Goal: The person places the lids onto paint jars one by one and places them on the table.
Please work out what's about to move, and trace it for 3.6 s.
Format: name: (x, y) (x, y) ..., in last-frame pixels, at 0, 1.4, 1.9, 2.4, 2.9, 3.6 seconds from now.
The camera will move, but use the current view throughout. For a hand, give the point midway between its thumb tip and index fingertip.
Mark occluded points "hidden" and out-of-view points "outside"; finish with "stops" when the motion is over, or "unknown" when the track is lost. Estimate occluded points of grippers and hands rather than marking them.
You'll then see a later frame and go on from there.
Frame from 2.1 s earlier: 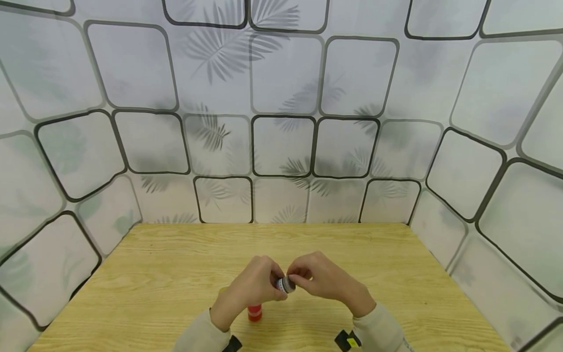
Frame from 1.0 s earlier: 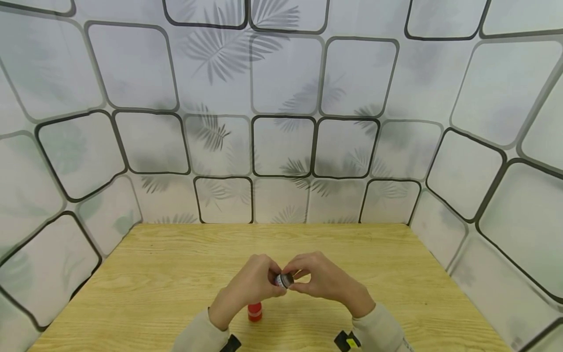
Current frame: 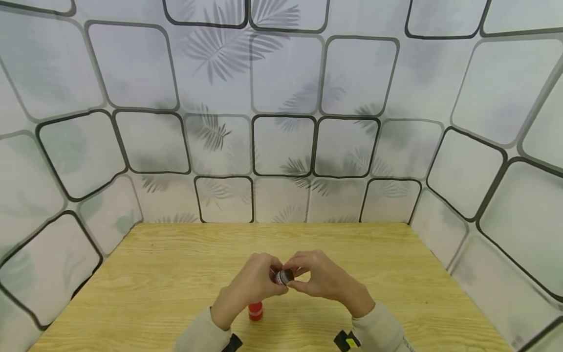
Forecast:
small paint jar with black lid: (284, 277) (298, 281) (298, 283) stops
left hand: (288, 283) (294, 285) (296, 285) (295, 286) (296, 275) (292, 269)
right hand: (284, 278) (305, 258) (313, 264) (316, 267) (315, 266) (309, 266)

